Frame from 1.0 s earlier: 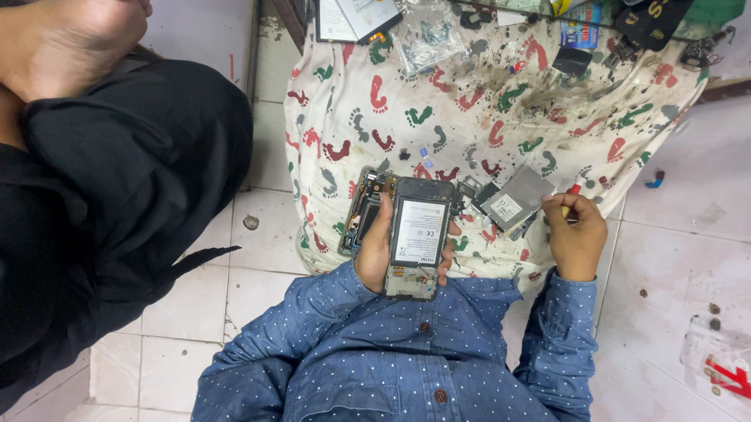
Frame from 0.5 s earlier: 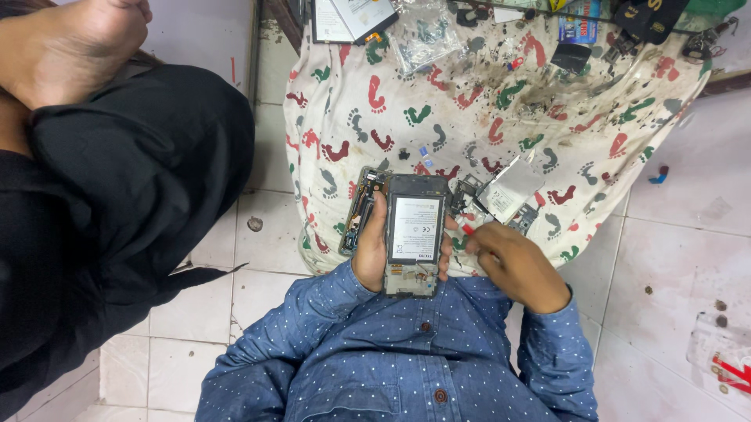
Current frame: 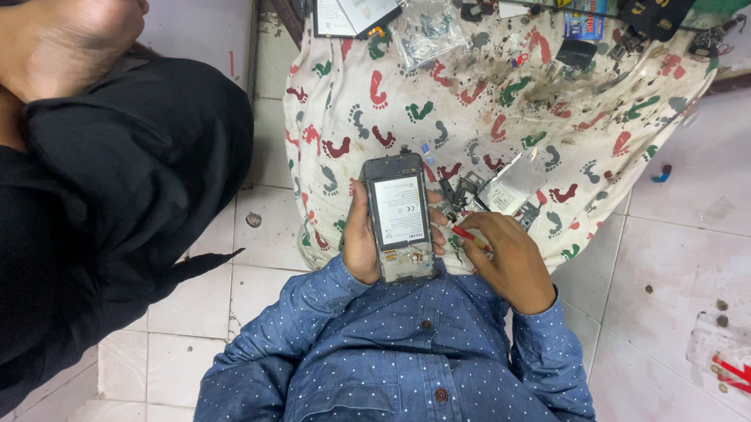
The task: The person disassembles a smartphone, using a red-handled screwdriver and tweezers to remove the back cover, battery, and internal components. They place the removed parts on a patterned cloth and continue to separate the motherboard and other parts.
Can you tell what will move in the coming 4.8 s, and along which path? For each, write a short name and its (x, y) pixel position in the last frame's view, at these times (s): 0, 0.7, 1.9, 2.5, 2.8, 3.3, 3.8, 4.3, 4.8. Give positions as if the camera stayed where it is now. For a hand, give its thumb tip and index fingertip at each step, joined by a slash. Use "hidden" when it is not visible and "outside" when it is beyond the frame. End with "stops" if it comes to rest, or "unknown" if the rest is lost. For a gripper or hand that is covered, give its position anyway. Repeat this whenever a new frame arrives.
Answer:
opened smartphone with white-labelled battery: (399, 218) (394, 213) (396, 220) (423, 245) (425, 247) (425, 246) (367, 202) (366, 199) (371, 181)
red-handled screwdriver: (468, 237) (462, 232) hidden hidden hidden hidden (480, 210) stops
left hand: (347, 181)/(435, 194) (340, 178)/(429, 180) (343, 181)/(435, 196) (379, 199)/(452, 218) (382, 198)/(455, 222) (383, 200)/(454, 222) (325, 175)/(396, 170) (352, 183)/(388, 167) (364, 199)/(377, 165)
right hand: (468, 242)/(468, 224) (466, 239)/(468, 224) (456, 232)/(466, 204) (427, 229)/(445, 177) (429, 226)/(447, 184) (419, 224)/(444, 183) (501, 188)/(504, 198) (471, 231)/(474, 213) (461, 232)/(466, 208)

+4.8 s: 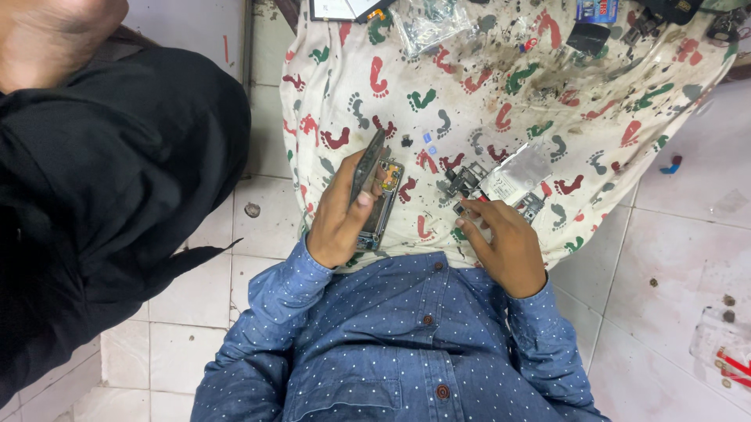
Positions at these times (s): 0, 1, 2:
opened smartphone with white-labelled battery: (367, 173) (373, 187) outside
left hand: (360, 193)/(374, 156) (325, 175)/(386, 141) (333, 152)/(363, 133)
right hand: (460, 225)/(466, 200) (411, 224)/(416, 187) outside

